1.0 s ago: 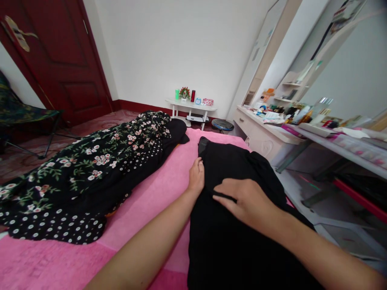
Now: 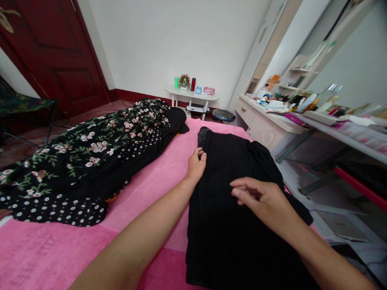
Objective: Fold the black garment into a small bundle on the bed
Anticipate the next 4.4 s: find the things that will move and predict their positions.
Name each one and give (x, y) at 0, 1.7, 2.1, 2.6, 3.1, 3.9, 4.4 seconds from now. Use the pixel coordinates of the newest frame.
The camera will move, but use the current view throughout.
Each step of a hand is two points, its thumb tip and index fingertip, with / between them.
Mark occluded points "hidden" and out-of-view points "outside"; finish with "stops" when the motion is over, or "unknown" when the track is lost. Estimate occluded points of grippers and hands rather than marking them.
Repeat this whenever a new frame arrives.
black garment: (236, 208) (236, 184) (236, 188) (238, 201) (241, 206) (238, 203) (237, 202)
left hand: (204, 154)/(203, 148) (209, 131)/(207, 130) (216, 145)/(212, 137) (202, 191)/(211, 182) (208, 268)/(219, 264) (230, 200)/(231, 183) (227, 199)/(229, 183)
right hand: (234, 192)/(228, 189) (212, 164)/(211, 156) (211, 164)/(210, 154) (211, 175)/(209, 163) (263, 253)/(232, 243) (287, 201)/(289, 194) (301, 102)/(294, 105)

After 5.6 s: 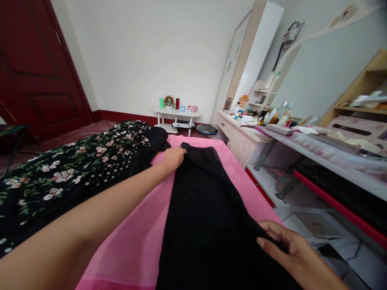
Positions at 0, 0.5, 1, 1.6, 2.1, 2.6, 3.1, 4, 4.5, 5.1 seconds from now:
black garment: (206, 216) (196, 212) (199, 200) (199, 190) (200, 192) (198, 204) (197, 216) (193, 199) (191, 198) (198, 201)
left hand: (183, 155)/(186, 154) (172, 138)/(177, 138) (189, 170)/(188, 165) (184, 170)/(186, 168) (183, 169)/(185, 167) (181, 168)/(182, 166) (178, 167)/(180, 165) (158, 157)/(155, 152) (176, 152)/(178, 146) (199, 194)/(197, 185)
right hand: (256, 242)/(247, 233) (215, 265)/(210, 238) (207, 167)/(205, 167) (200, 152)/(200, 152) (201, 151)/(199, 151) (191, 156)/(191, 151) (199, 206)/(198, 188) (193, 168)/(194, 162) (202, 161)/(199, 159) (217, 159)/(207, 160)

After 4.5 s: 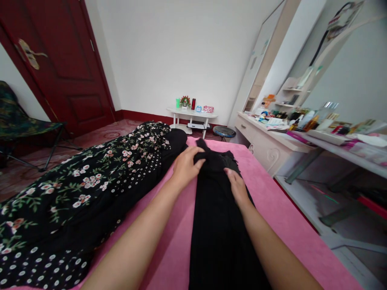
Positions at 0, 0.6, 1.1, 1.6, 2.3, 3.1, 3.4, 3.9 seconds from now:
black garment: (219, 216) (227, 220) (227, 210) (225, 216) (222, 211) (225, 223) (227, 232) (232, 248)
left hand: (203, 161)/(205, 154) (232, 215)/(226, 201) outside (219, 192)/(218, 179) (210, 182)/(213, 174) unknown
right hand: (229, 171)/(224, 168) (247, 170)/(234, 169) (241, 171)/(234, 169) (228, 171)/(227, 166) (219, 161)/(220, 155) (230, 184)/(227, 174) (269, 251)/(248, 222) outside

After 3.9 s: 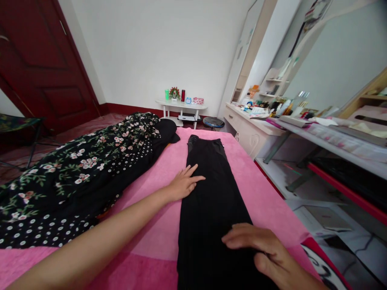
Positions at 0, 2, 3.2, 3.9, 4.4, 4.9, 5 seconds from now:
black garment: (212, 205) (209, 170) (201, 155) (202, 158) (210, 151) (212, 153) (212, 155)
left hand: (195, 184)/(205, 178) (196, 139)/(193, 137) (204, 165)/(201, 154) (192, 159)/(185, 159) (223, 182)/(224, 163) (203, 162)/(209, 159) (196, 160)/(200, 154)

